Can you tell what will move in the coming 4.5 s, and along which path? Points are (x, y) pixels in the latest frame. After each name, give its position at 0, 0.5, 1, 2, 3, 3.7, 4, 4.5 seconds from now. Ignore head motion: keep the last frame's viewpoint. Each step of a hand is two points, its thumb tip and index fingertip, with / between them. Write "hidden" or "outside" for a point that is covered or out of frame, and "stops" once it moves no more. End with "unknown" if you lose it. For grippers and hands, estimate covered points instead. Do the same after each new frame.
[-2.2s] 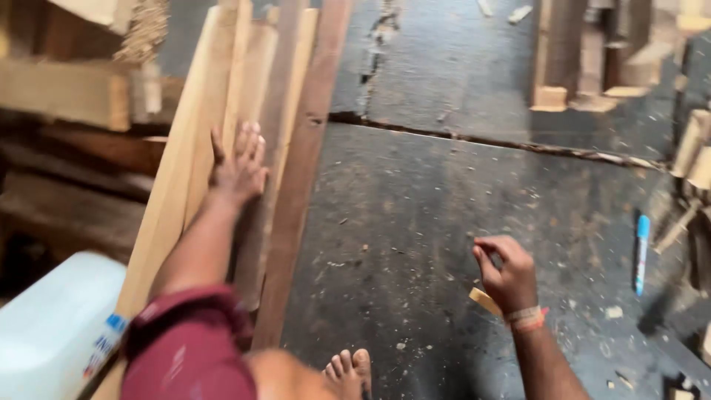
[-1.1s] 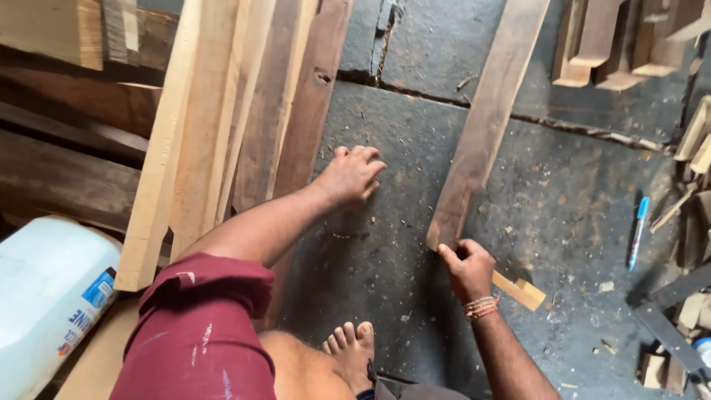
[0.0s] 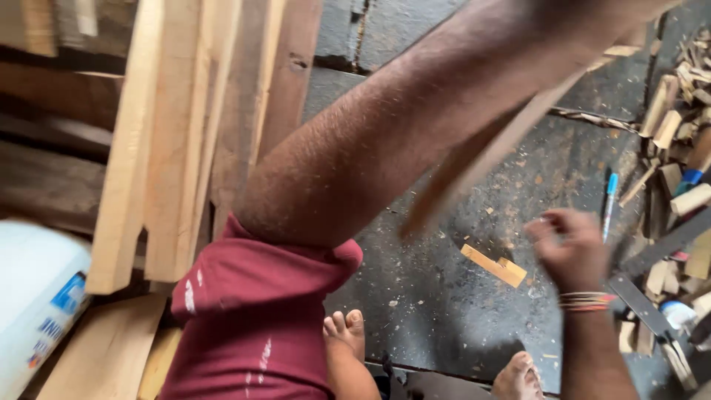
small wooden sanding block: (494, 266) (548, 228) (437, 79) (436, 58) (470, 209) (447, 193) (445, 192) (439, 214)
dark brown notched plank: (528, 117) (433, 219) (444, 175) (438, 154) (447, 132) (458, 82) (463, 58) (461, 75)
left hand: (560, 52)/(555, 15) (444, 160)/(415, 140) (454, 165)/(428, 139) (432, 159)/(425, 141) (466, 160)/(467, 158) (473, 140)/(461, 140) (475, 127)/(465, 130) (470, 138)/(460, 140)
right hand: (530, 225)/(547, 217) (528, 248)/(538, 228) (442, 97)/(437, 77) (426, 79)/(435, 61) (469, 211)/(481, 198) (435, 211)/(448, 191) (438, 212)/(447, 193) (434, 228)/(443, 210)

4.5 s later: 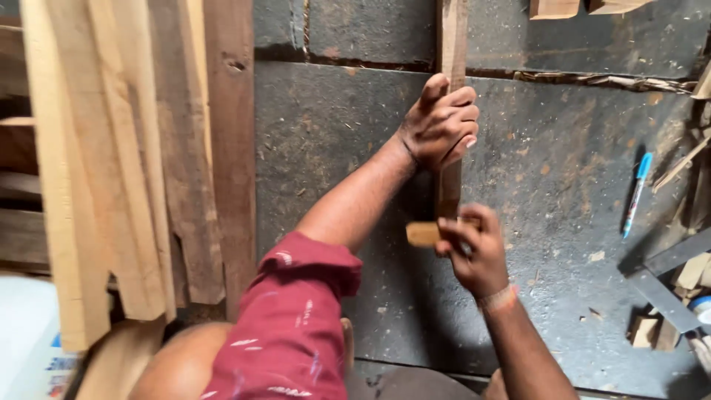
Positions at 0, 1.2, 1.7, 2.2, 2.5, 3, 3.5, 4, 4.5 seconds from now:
small wooden sanding block: (438, 233) (437, 66) (431, 63) (433, 65) (492, 59) (524, 169) stops
dark brown notched plank: (451, 83) (442, 182) (434, 184) (433, 189) (436, 197) (442, 180) (333, 127) (236, 94) (231, 103)
left hand: (471, 140)/(459, 141) (461, 153)/(435, 124) (444, 149)/(428, 131) (456, 166)/(429, 138) (461, 161)/(430, 136) (457, 193)/(423, 175) (338, 93)/(268, 86) (257, 135)/(238, 100) (262, 139)/(242, 99)
right hand: (434, 245)/(443, 225) (439, 76)/(451, 56) (436, 71)/(445, 52) (435, 70)/(446, 48) (503, 66)/(512, 56) (474, 212)/(485, 201) (347, 219)/(355, 190) (335, 216)/(337, 188) outside

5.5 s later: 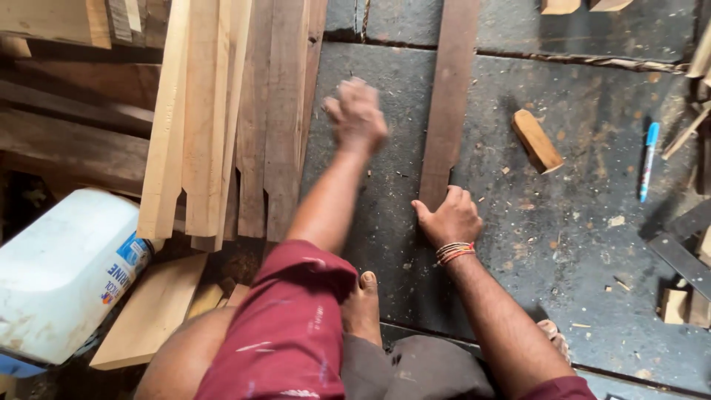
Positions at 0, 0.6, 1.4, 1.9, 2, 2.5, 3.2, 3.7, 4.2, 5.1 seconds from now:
small wooden sanding block: (538, 141) (534, 150) (529, 161) (464, 52) (463, 59) (462, 39) (462, 59) (542, 46) (469, 169) (447, 189)
brown notched plank with pale edge: (449, 89) (511, 89) (454, 186) (463, 160) (459, 156) (459, 122) (459, 136) (460, 120) (463, 55) (461, 41)
left hand: (366, 113)/(365, 100) (533, 106)/(551, 92) (481, 107)/(464, 103) (483, 130)/(456, 96) (483, 132)/(455, 95) (472, 130)/(453, 94) (468, 138)/(447, 101) (486, 76)/(456, 39) (485, 121)/(472, 119) (479, 117)/(471, 116)
right hand: (413, 205)/(451, 190) (555, 222)/(565, 208) (528, 173)/(545, 157) (472, 58)/(481, 38) (470, 66)/(480, 45) (478, 49)/(483, 31) (473, 60)/(477, 46) (560, 65)/(558, 56) (478, 178)/(488, 161) (454, 199)/(462, 182)

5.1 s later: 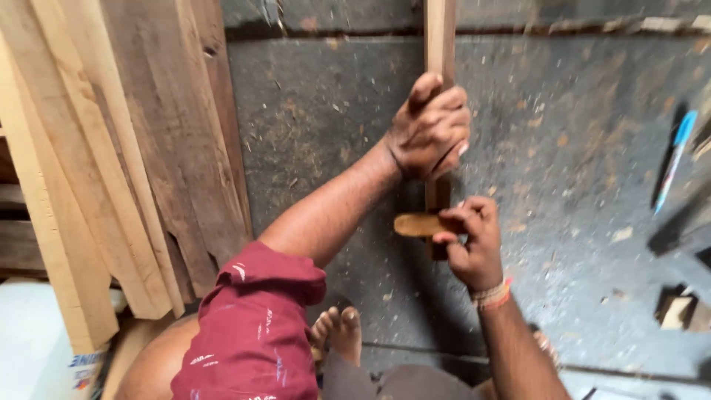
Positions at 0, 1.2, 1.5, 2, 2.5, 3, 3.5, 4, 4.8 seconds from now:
small wooden sanding block: (429, 226) (499, 197) (508, 215) (508, 215) (508, 215) (508, 215) (508, 215) (508, 215) (496, 48)
brown notched plank with pale edge: (440, 83) (427, 80) (347, 158) (162, 172) (153, 132) (108, 104) stops
light tan notched plank: outside outside outside outside outside outside outside (460, 74) (440, 163)
left hand: (466, 144)/(456, 138) (453, 145)/(415, 110) (372, 186)/(337, 164) (236, 209)/(194, 155) (232, 172)/(207, 124) (243, 172)/(213, 121) (288, 133)/(250, 62) unknown
right hand: (438, 231)/(447, 214) (512, 208)/(528, 201) (386, 209)/(399, 177) (387, 232)/(386, 213) (484, 154)/(497, 137) outside (522, 223)/(570, 205) unknown

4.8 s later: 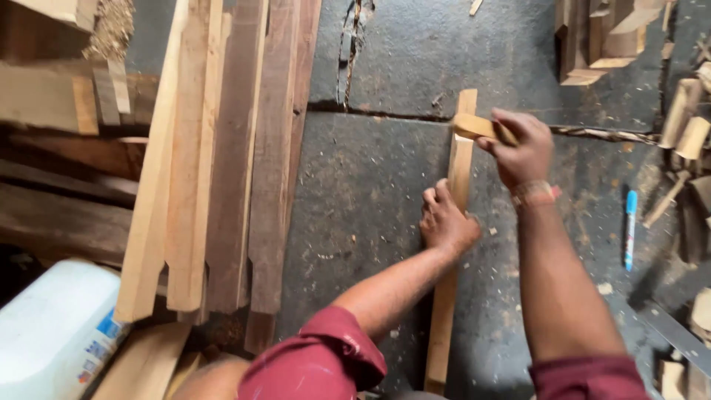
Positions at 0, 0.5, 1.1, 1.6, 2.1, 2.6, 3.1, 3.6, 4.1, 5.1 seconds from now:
small wooden sanding block: (482, 129) (449, 103) (451, 111) (515, 113) (497, 231) (430, 256) (430, 251) (428, 234) (428, 280) (459, 281)
light tan notched plank: (451, 239) (453, 164) (450, 196) (449, 224) (453, 147) (438, 148) (441, 122) (435, 132) (437, 142) (245, 140)
left hand: (466, 216)/(441, 182) (464, 213)/(440, 175) (461, 221)/(437, 183) (460, 212)/(439, 174) (474, 142)/(485, 122) (464, 183)/(455, 186) (463, 175)/(456, 177) (461, 177)/(454, 180) (463, 172)/(460, 156) (262, 195)/(259, 158)
right hand: (476, 142)/(494, 122) (447, 119)/(459, 100) (452, 120)/(463, 105) (520, 120)/(526, 113) (498, 227)/(511, 217) (431, 272)/(441, 254) (428, 264)/(440, 246) (430, 255)/(442, 238) (437, 280)/(443, 266) (463, 268)/(473, 256)

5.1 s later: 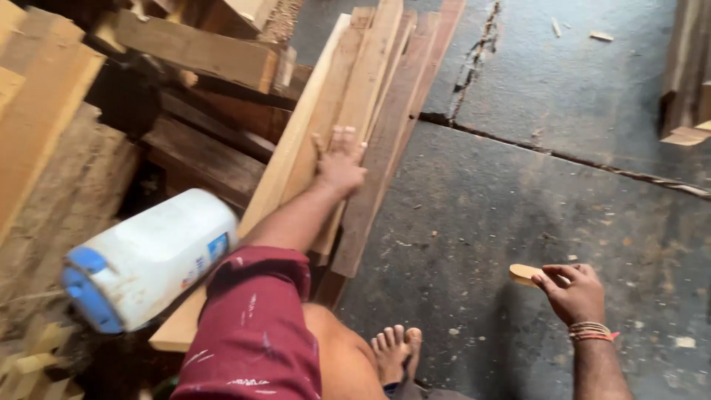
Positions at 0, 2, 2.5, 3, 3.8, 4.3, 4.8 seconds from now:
small wooden sanding block: (535, 277) (598, 256) (594, 270) (532, 123) (546, 85) (535, 121) (545, 104)
light tan notched plank: (358, 117) (328, 110) stops
dark brown notched plank with knot: (687, 69) outside (510, 224) (520, 206) (524, 192) (518, 203) (519, 213)
left hand: (358, 167)/(364, 135) outside (532, 185)/(509, 169) (532, 205)/(513, 172) (528, 209)/(513, 173) (524, 213)/(509, 179) (527, 214)/(513, 181)

